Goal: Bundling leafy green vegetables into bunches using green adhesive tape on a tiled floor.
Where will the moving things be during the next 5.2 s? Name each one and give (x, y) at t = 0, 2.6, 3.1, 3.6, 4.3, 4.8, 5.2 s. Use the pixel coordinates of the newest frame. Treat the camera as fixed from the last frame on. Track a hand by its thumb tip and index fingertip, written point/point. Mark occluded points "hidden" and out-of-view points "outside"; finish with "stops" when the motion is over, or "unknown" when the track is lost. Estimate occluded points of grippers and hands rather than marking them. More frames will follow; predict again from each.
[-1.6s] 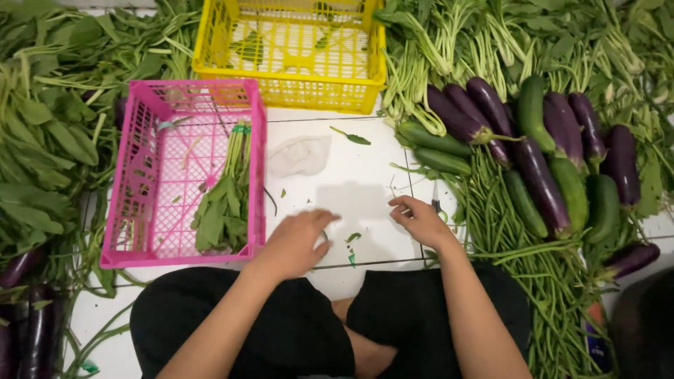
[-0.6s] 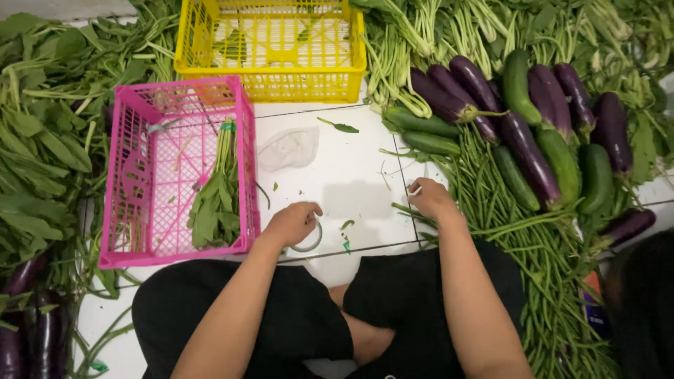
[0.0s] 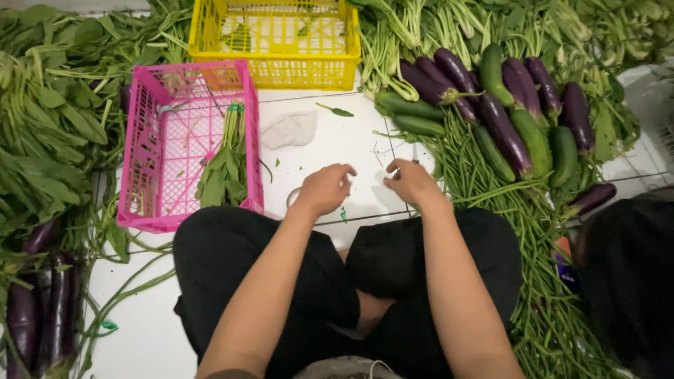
left hand: (341, 185)/(348, 177) (326, 185)/(330, 177) (326, 185)/(330, 177) (327, 189)/(333, 183) (325, 181)/(331, 175) stops

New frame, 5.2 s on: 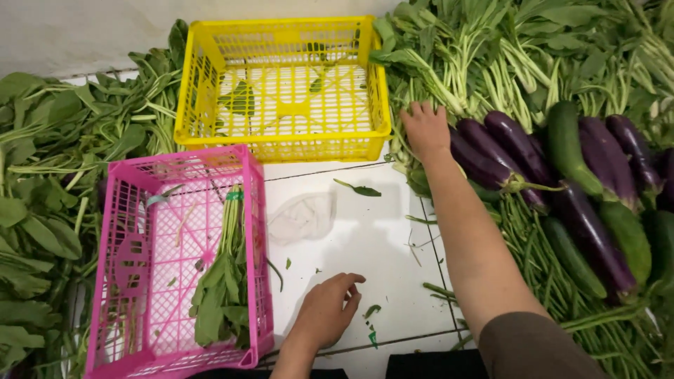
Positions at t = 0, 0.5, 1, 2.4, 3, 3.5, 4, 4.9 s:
leafy green vegetable stalk: hidden (427, 74) (543, 49) (440, 250) (349, 318) (354, 312) stops
left hand: (354, 297)/(361, 284) (352, 295)/(362, 282) (352, 294)/(361, 280) (334, 265)/(367, 259) (332, 264)/(363, 256) (362, 279)/(370, 258) (360, 286)/(373, 265) (361, 288)/(375, 268)
right hand: (414, 126)/(408, 113) (445, 119)/(444, 106) (627, 3)/outside (435, 226)/(441, 190) (385, 254)/(385, 250) (465, 177)/(465, 174) (481, 176)/(497, 136) (503, 127)/(500, 104)

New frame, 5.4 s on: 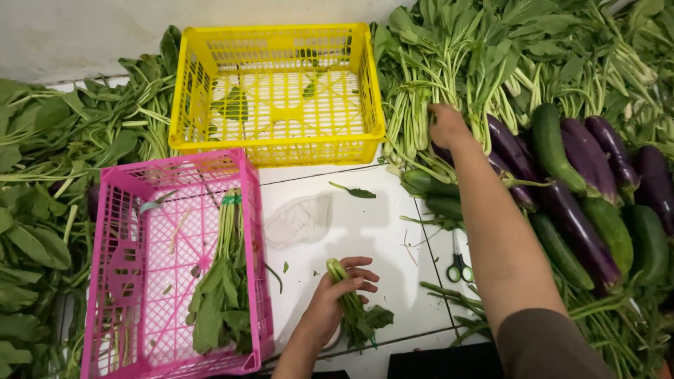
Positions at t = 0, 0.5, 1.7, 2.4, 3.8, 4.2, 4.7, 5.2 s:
leafy green vegetable stalk: (354, 305) (354, 305) (358, 309) (362, 317) (368, 315) (365, 307) (367, 315) (361, 319)
leafy green vegetable stalk: (437, 84) (449, 44) (493, 118) (374, 318) (378, 321) (374, 311) (377, 320) (372, 323)
leafy green vegetable stalk: hidden hidden hidden hidden (509, 55) (506, 61) (516, 67) (526, 193)
left hand: (357, 282)/(370, 262) (349, 279)/(365, 259) (342, 269)/(357, 264) (350, 288)/(368, 269) (354, 274)/(367, 275) (355, 268)/(369, 267) stops
right hand: (438, 125)/(430, 108) (491, 41)/(496, 30) (529, 95)/(524, 84) (358, 282)/(358, 263) (510, 106)/(519, 89) (500, 104)/(504, 90) (534, 94)/(546, 87) (563, 144)/(575, 118)

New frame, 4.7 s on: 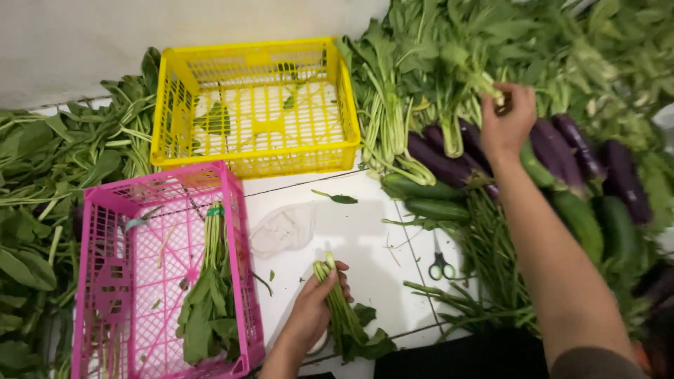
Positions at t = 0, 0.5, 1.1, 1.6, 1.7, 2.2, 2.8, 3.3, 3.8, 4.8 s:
leafy green vegetable stalk: (343, 314) (337, 317) (335, 321) (341, 317) (340, 313) (325, 320) (324, 322) (321, 317) (308, 326) (324, 319)
leafy green vegetable stalk: (353, 318) (348, 318) (345, 321) (350, 314) (350, 312) (336, 318) (331, 320) (330, 318) (316, 329) (336, 311)
leafy green vegetable stalk: (469, 72) (479, 193) (410, 282) (351, 331) (351, 328) (320, 360) (309, 373) (327, 358) (392, 324) outside
left hand: (332, 269)/(347, 267) (326, 270)/(342, 268) (325, 280)/(331, 276) (332, 283)/(340, 264) (333, 281)/(340, 262) (312, 281)/(322, 270) (309, 279)/(325, 264) (302, 271)/(320, 254) (271, 264)/(303, 260) (290, 271)/(316, 245)
right hand: (488, 95)/(497, 88) (508, 141)/(515, 117) (410, 230)/(406, 217) (340, 270)/(333, 258) (336, 267)/(332, 256) (340, 296)/(343, 277) (327, 325)/(337, 284) (340, 302)/(342, 287) (400, 251)/(392, 247) (338, 285)/(341, 282)

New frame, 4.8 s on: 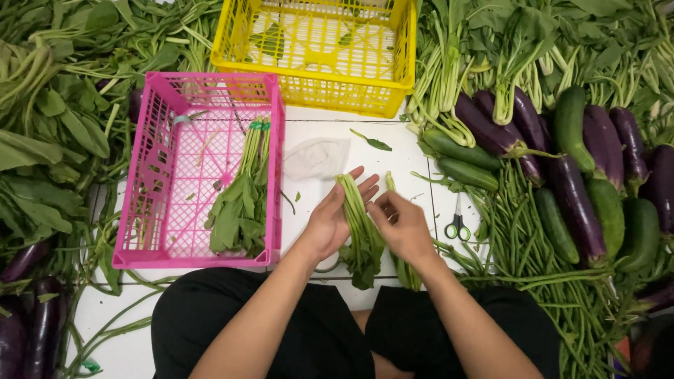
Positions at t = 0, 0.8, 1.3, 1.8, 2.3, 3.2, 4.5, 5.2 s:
green tape roll: (327, 263) (327, 263) (327, 263) (327, 263) (327, 263) (327, 263) (324, 240) (382, 196)
leafy green vegetable stalk: (356, 232) (347, 227) (346, 232) (350, 229) (348, 233) (373, 232) (369, 236) (381, 256)
leafy green vegetable stalk: (365, 232) (408, 217) (398, 238) (382, 238) (384, 239) (393, 259) stops
left hand: (336, 181)/(360, 166) (326, 178)/(351, 170) (325, 177)/(349, 174) (330, 178)/(356, 173) (330, 180)/(356, 172) (328, 180)/(334, 170) (340, 260)/(330, 252) (374, 212)/(376, 210)
right hand: (373, 207)/(375, 208) (416, 188)/(412, 190) (385, 201)/(388, 201) (382, 214)/(387, 208) (383, 205)/(390, 200) (365, 221)/(364, 195) (365, 214)/(364, 203) (394, 218)/(401, 184)

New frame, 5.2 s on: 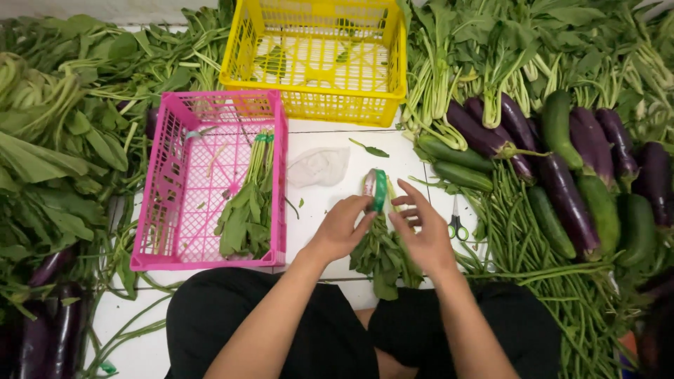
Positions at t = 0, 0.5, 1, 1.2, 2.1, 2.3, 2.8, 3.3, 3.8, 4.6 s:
green tape roll: (375, 191) (386, 197) (374, 194) (372, 194) (387, 213) (387, 212) (384, 204) (379, 197) stops
left hand: (371, 211)/(373, 209) (377, 216)/(382, 213) (379, 214)/(379, 217) (378, 214)/(378, 215) (376, 211)/(371, 228) (378, 213)/(369, 232) (374, 216)/(383, 229) (379, 222)/(381, 226) stops
right hand: (390, 216)/(396, 185) (375, 217)/(393, 177) (383, 213)/(380, 202) (384, 215)/(378, 206) (395, 213)/(394, 200) (392, 214)/(391, 201) (399, 210)/(398, 194) (389, 218)/(388, 209) (401, 219)/(393, 215) (397, 217)/(394, 211)

